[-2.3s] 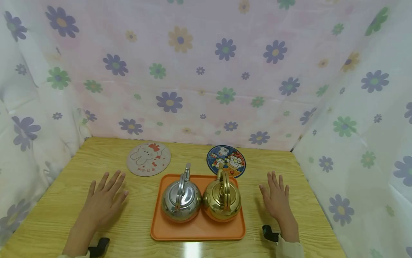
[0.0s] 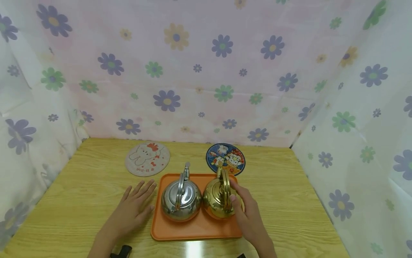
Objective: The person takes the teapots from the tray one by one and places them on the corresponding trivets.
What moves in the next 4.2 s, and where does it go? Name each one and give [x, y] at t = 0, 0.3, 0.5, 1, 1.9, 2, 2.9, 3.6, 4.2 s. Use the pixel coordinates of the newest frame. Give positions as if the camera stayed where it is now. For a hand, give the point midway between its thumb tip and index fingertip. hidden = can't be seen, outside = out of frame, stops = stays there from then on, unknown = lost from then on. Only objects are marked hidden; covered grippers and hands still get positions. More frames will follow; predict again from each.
right hand: [226, 187] [224, 185] [220, 188] [220, 184] [218, 185] [218, 185] [218, 185] [219, 181] [217, 178]

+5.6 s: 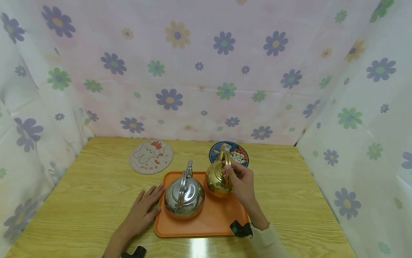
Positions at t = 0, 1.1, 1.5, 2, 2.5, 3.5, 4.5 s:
gold teapot: [221, 178] [222, 174] [222, 173] [224, 171] [224, 170] [225, 165] [227, 159]
right hand: [220, 164] [221, 160] [221, 159] [223, 157] [224, 153] [225, 148] [226, 142]

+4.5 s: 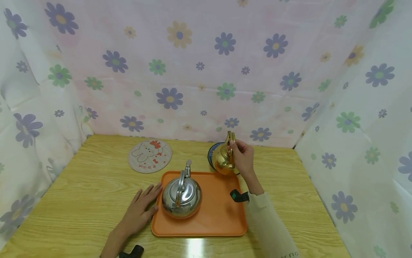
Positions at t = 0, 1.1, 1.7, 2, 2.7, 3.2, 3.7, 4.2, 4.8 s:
left hand: [158, 196] [158, 196] [158, 196] [158, 196] [158, 194] [149, 186] [162, 180] [174, 179] [177, 179]
right hand: [225, 141] [226, 140] [226, 139] [226, 138] [227, 139] [238, 152] [236, 177] [233, 199] [234, 205]

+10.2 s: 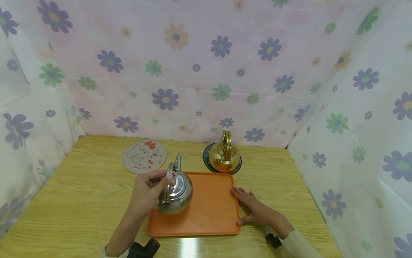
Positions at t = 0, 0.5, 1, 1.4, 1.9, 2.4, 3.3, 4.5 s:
silver teapot: [173, 191] [169, 188] [168, 185] [165, 182] [162, 180] [159, 179] [154, 177] [147, 171]
left hand: [169, 176] [165, 171] [163, 167] [161, 165] [156, 164] [152, 163] [146, 159] [139, 151]

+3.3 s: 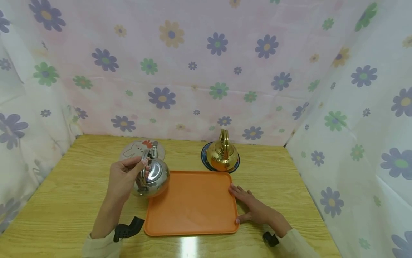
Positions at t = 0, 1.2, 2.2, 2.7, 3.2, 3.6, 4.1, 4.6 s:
silver teapot: [151, 177] [144, 170] [143, 163] [143, 160] [144, 157] stops
left hand: [142, 159] [135, 151] [134, 143] [135, 139] [137, 137] [138, 135] [137, 133] [134, 134]

